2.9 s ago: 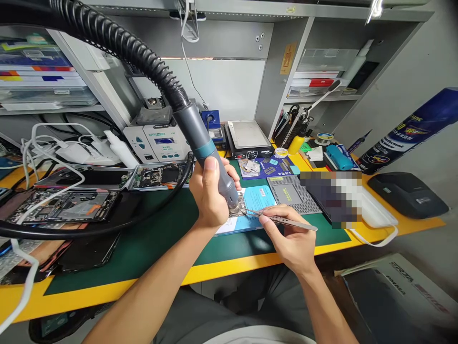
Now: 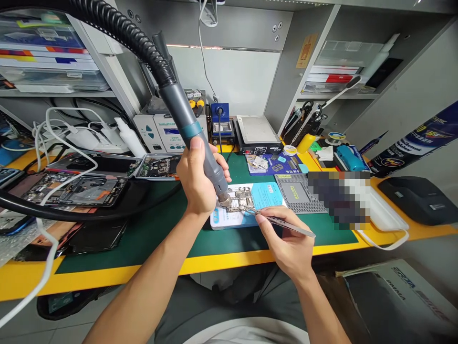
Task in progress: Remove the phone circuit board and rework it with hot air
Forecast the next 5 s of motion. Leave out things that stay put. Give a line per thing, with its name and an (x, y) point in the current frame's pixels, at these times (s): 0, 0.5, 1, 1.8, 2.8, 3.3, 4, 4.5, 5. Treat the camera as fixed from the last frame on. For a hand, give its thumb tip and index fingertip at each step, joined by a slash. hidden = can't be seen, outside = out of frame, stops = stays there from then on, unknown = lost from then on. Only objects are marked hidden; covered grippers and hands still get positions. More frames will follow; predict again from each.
metal tweezers: (279, 223) (276, 223) (267, 223) (265, 224) (264, 226) (268, 223) (262, 222) stops
left hand: (197, 138)/(218, 153) (199, 139)/(218, 154) (200, 139)/(218, 154) (198, 138)/(220, 155) (187, 135)/(211, 151) (192, 136)/(212, 151) stops
right hand: (261, 218)/(260, 218) (258, 220)/(257, 219) (251, 221)/(249, 219) (248, 223)/(246, 221) (248, 223)/(247, 221) (250, 220)/(249, 216) (247, 220)/(244, 217) stops

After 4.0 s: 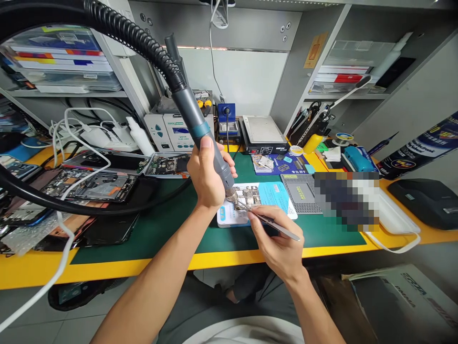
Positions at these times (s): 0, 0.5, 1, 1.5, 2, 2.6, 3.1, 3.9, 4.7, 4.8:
metal tweezers: (269, 221) (268, 222) (268, 222) (266, 232) (267, 235) (273, 220) (271, 221) (259, 234) (254, 234) (253, 234)
right hand: (254, 219)/(251, 215) (254, 218)/(252, 215) (254, 220)/(251, 215) (252, 224)/(246, 221) (254, 225)/(247, 220) (260, 212)/(255, 209) (256, 213)/(251, 211) (249, 222)/(244, 215) (241, 228)/(242, 212) (242, 229)/(243, 213)

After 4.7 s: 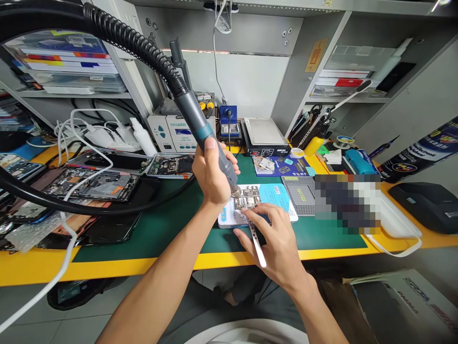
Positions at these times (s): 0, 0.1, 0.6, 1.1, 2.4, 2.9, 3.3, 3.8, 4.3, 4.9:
grey hot air gun handpiece: (204, 134) (204, 133) (204, 134) (204, 134) (209, 128) (211, 127) (207, 125) (209, 129) (216, 129) (216, 128)
metal tweezers: (254, 235) (254, 235) (253, 231) (252, 229) stops
left hand: (209, 139)/(223, 148) (208, 138)/(223, 148) (209, 139)/(223, 148) (208, 139)/(224, 149) (216, 126)/(225, 141) (220, 129)/(227, 144) (214, 129)/(224, 143) (215, 130)/(226, 144) (224, 130)/(231, 146) (224, 130)/(231, 147)
right hand: (241, 229)/(242, 213) (242, 230)/(243, 214) (269, 266)/(289, 234) (258, 227)/(241, 239) stops

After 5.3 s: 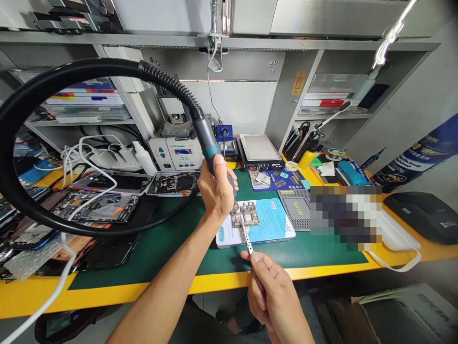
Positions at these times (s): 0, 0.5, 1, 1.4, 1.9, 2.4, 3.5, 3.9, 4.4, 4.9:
metal tweezers: (249, 245) (249, 244) (250, 244) (273, 230) (280, 209) (276, 183) (270, 191) stops
right hand: (252, 248)/(238, 256) (253, 248)/(239, 257) (255, 248)/(240, 258) (278, 237)/(270, 248) (282, 212)/(284, 223) (276, 184)/(279, 189) (266, 187)/(272, 191) stops

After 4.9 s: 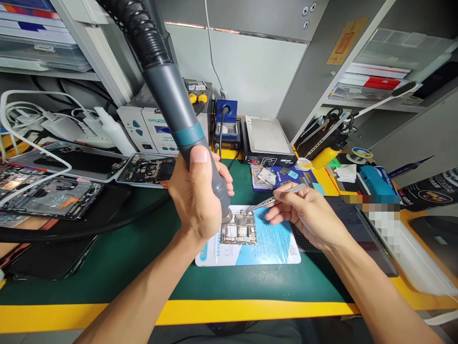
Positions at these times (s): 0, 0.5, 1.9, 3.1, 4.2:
grey hot air gun handpiece: (188, 137) (189, 136) (177, 133) (170, 131) (170, 131)
metal tweezers: (273, 199) (272, 199) (257, 195) (260, 238) (281, 242)
left hand: (197, 144)/(220, 165) (196, 145)/(219, 164) (187, 138)/(209, 155) (173, 137)/(204, 154) (174, 136)/(205, 155)
right hand: (271, 192)/(276, 199) (269, 193)/(273, 197) (256, 190)/(262, 193) (263, 243)/(250, 244) (265, 239)/(253, 237)

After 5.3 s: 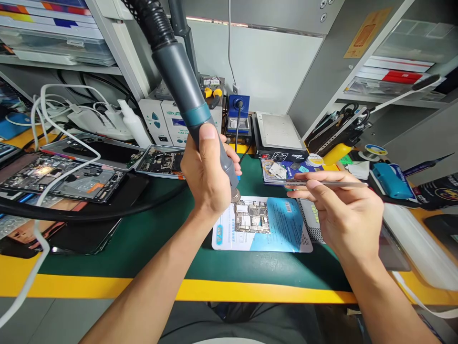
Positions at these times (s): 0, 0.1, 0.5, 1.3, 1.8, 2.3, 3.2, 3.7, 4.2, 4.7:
metal tweezers: (318, 184) (315, 186) (315, 188) (308, 188) (306, 195) (304, 197) stops
left hand: (203, 122)/(228, 145) (205, 123)/(231, 145) (208, 124)/(232, 146) (214, 124)/(230, 144) stops
right hand: (308, 181)/(305, 184) (305, 182)/(303, 185) (306, 184)/(305, 187) (299, 185)/(300, 184) (298, 193)/(297, 190) (290, 196)/(290, 195) (286, 199)/(286, 197) (286, 200)/(287, 198) (286, 199)/(287, 201) (288, 198)/(288, 195)

